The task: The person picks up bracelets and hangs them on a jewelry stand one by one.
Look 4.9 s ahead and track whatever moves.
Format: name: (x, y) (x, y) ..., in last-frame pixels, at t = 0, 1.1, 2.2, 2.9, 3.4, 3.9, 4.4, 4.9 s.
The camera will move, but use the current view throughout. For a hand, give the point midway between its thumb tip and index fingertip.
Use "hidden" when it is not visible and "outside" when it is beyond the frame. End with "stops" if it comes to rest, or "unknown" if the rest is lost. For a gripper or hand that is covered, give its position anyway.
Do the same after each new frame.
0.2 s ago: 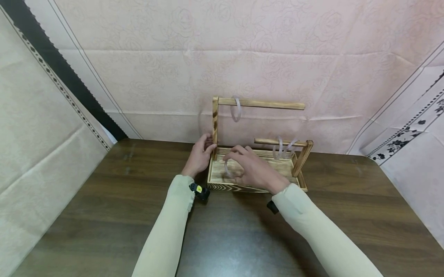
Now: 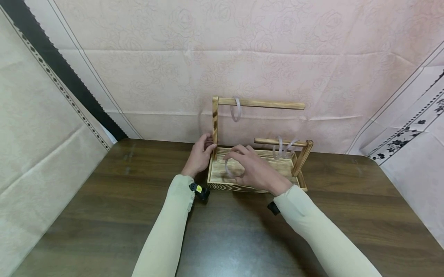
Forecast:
pale pink translucent bangle: (234, 168) (243, 163) (252, 149) (261, 138) (268, 132) (276, 129) (284, 125) (293, 122)
right hand: (228, 170) (235, 164) (244, 149) (255, 138) (262, 132) (269, 128) (278, 124) (287, 122)

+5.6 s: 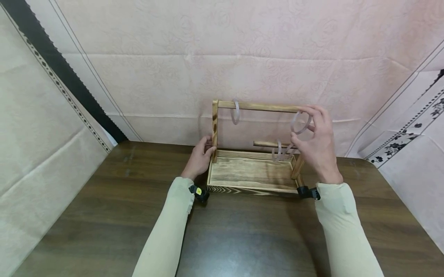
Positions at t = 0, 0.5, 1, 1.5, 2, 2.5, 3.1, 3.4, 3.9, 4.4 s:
pale pink translucent bangle: (300, 122) (301, 120) (297, 118) (294, 116) (290, 114) (285, 113) (278, 113) (275, 114) (270, 115) (265, 116)
right hand: (294, 122) (294, 118) (292, 116) (289, 114) (285, 113) (279, 113) (272, 114) (268, 114) (263, 115) (259, 116)

